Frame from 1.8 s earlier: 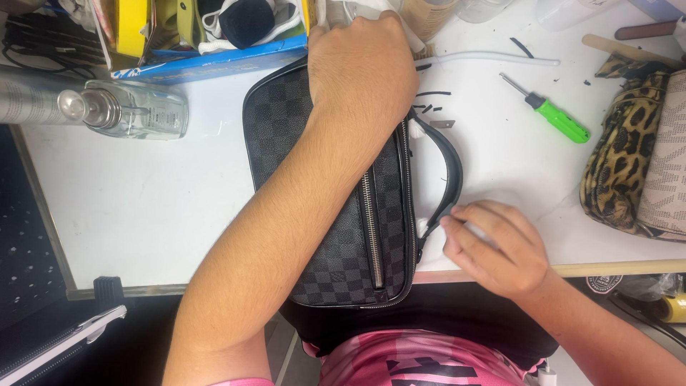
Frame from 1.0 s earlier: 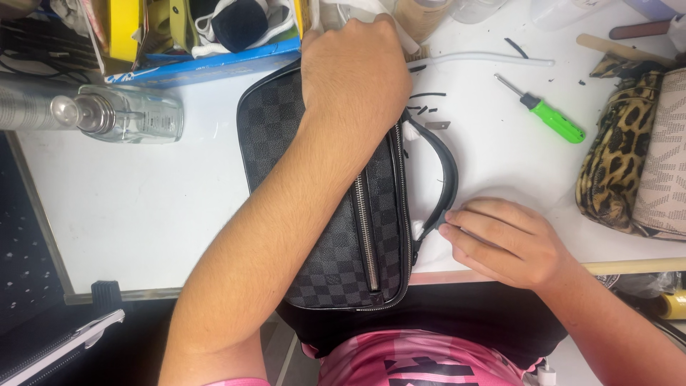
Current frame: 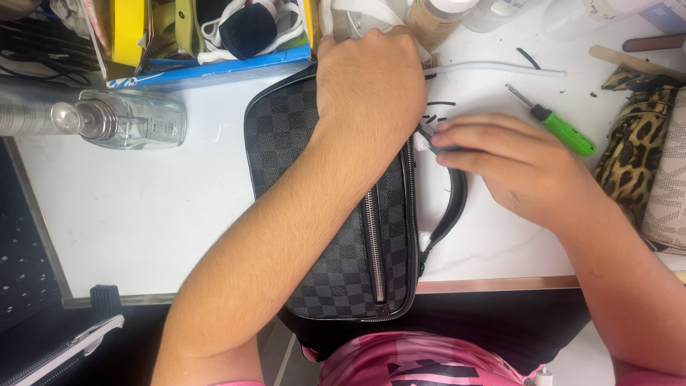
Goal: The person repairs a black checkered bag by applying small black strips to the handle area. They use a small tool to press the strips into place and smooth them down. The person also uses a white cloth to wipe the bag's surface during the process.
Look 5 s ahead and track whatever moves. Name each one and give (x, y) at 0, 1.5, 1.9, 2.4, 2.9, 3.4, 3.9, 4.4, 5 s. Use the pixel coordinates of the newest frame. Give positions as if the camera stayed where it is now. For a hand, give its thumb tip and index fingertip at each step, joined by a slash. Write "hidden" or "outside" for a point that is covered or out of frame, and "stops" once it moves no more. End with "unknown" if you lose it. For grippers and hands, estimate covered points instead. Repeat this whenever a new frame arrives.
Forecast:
black checkered bag: (336, 196) (336, 197) (338, 197) (338, 197) (340, 197) (338, 198) (320, 203) (274, 273) (324, 196)
small dark square sanding pad: (443, 148) (466, 209) (453, 232) (448, 237) (456, 230) (469, 223) (505, 182) (519, 176) (519, 176)
left hand: (398, 70)/(388, 65) (400, 73)/(390, 61) (399, 73)/(389, 61) (398, 73)/(389, 63) (400, 73)/(389, 63) (400, 74)/(389, 65) (385, 55)/(371, 52) (315, 318)/(265, 351) (399, 352)/(384, 336)
right hand: (470, 158)/(447, 157) (471, 220)/(476, 216) (456, 233)/(461, 235) (454, 237)/(456, 239) (463, 232)/(462, 231) (475, 229)/(474, 230) (514, 209)/(509, 200) (413, 261)/(436, 179) (430, 178)/(413, 179)

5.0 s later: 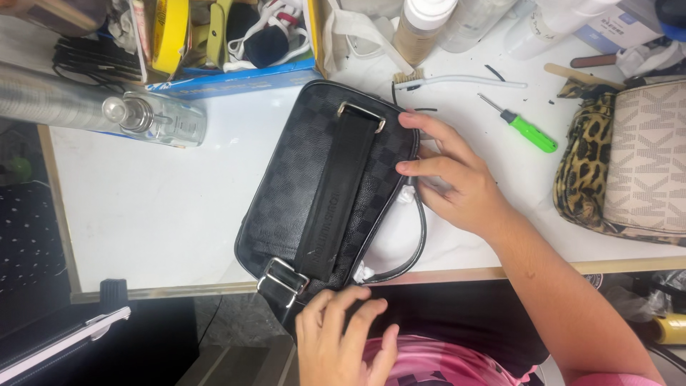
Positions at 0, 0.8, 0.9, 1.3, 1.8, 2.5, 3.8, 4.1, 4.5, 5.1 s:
black checkered bag: (327, 184) (336, 194) (331, 204) (337, 213) (337, 215) (334, 216) (331, 217) (317, 215) (320, 220) (334, 210)
small metal blade: (436, 131) (436, 131) (436, 131) (436, 131) (436, 131) (436, 131) (433, 153) (424, 163) stops
left hand: (385, 330)/(371, 312) (405, 129)/(400, 113) (397, 134)/(394, 119) (393, 142)/(391, 137) (396, 161)/(392, 137) (392, 150)/(391, 137) (392, 181)/(387, 140) (378, 180)/(374, 129) (378, 173)/(363, 121) (413, 157)/(403, 130)
right hand: (417, 176)/(402, 172) (410, 178)/(412, 151) (404, 183)/(405, 155) (402, 173)/(402, 159) (397, 174)/(403, 165) (406, 172)/(406, 155) (443, 160)/(445, 150) (438, 170)/(433, 156) (435, 162)/(428, 153) (438, 169)/(430, 159)

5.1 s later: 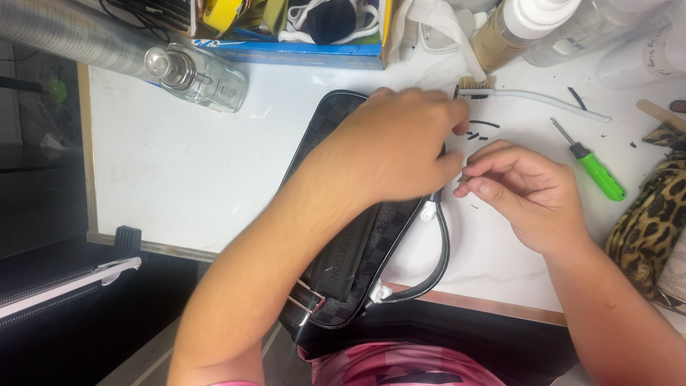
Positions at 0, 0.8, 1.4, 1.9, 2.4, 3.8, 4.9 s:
black checkered bag: (354, 209) (364, 193) stops
small metal blade: (463, 179) (460, 193) (457, 194) stops
left hand: (456, 172)/(451, 136) (462, 156)/(441, 134) (463, 153)/(442, 134) (461, 154)/(439, 135) (460, 154)/(440, 136) (458, 152)/(445, 133) (460, 158)/(446, 135)
right hand: (478, 187)/(473, 175) (476, 199)/(471, 185) (474, 198)/(470, 185) (474, 200)/(469, 187) (467, 198)/(467, 188) stops

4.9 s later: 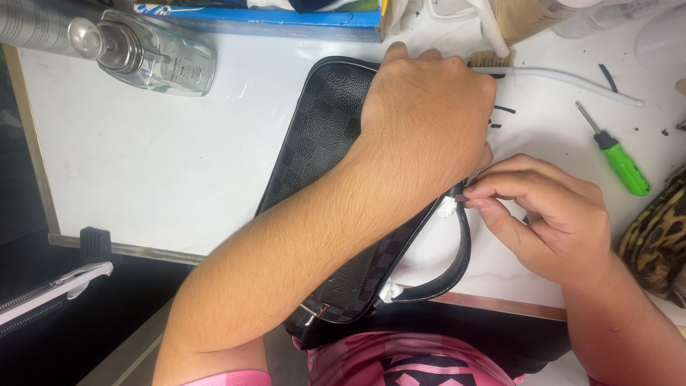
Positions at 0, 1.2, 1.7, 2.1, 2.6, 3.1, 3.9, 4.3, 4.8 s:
small metal blade: (461, 197) (461, 201) (463, 205) (464, 207) (461, 208) (466, 221) (465, 197) stops
right hand: (474, 197)/(473, 186) (469, 203)/(470, 190) (473, 205)/(471, 192) (475, 207)/(473, 195) (477, 212)/(473, 199) (481, 226)/(475, 214) (480, 196)/(479, 186) (476, 194)/(477, 182) (478, 201)/(474, 189)

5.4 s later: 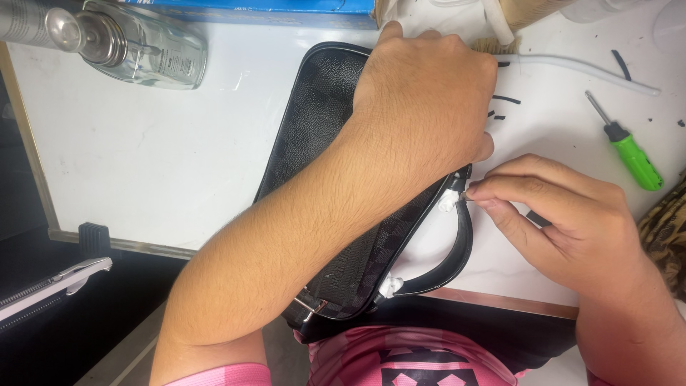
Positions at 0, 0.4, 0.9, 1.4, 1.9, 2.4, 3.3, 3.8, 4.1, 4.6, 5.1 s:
left hand: (466, 133)/(445, 104) (464, 131)/(443, 104) (464, 131)/(444, 102) (463, 131)/(445, 100) (464, 133)/(444, 102) (470, 142)/(446, 102) (471, 136)/(454, 98) (472, 137)/(452, 97) (471, 137)/(451, 97) (467, 136)/(448, 99) (469, 136)/(452, 92)
right hand: (481, 197)/(476, 183) (482, 199)/(477, 188) (481, 202)/(476, 191) (484, 206)/(477, 193) (486, 210)/(478, 197) (484, 186)/(485, 178) (483, 191)/(479, 179) (486, 195)/(479, 186) (485, 198)/(479, 189) (485, 201)/(479, 191) (484, 205)/(478, 195)

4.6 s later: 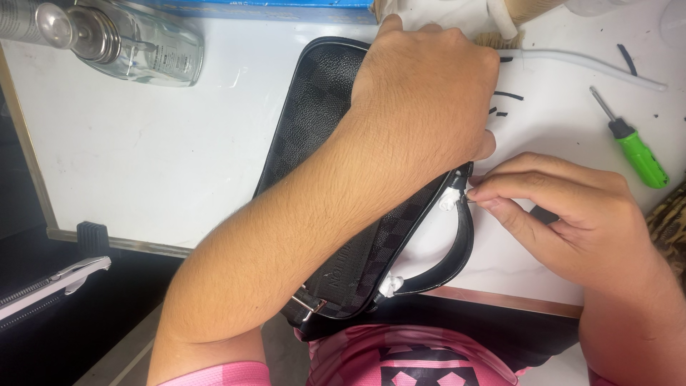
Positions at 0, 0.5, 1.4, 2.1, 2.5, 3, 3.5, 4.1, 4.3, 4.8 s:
small metal blade: (466, 198) (466, 201) (468, 204) (469, 204) (467, 204) (468, 206) (467, 207) (474, 218) (510, 201) (478, 192)
left hand: (468, 133)/(448, 95) (469, 133)/(452, 88) (471, 132)/(453, 89) (475, 161)/(447, 94) (468, 159)/(443, 95) (470, 161)/(444, 94) (468, 162)/(444, 93) (464, 152)/(438, 97) (466, 155)/(435, 94) (480, 160)/(445, 93)
right hand: (485, 199)/(479, 188) (485, 203)/(479, 193) (486, 210)/(480, 198) (487, 211)/(478, 199) (486, 213)/(477, 199) (488, 214)/(476, 201) (488, 216)/(475, 205) (497, 224)/(482, 213) (526, 203)/(515, 180) (488, 189)/(497, 176)

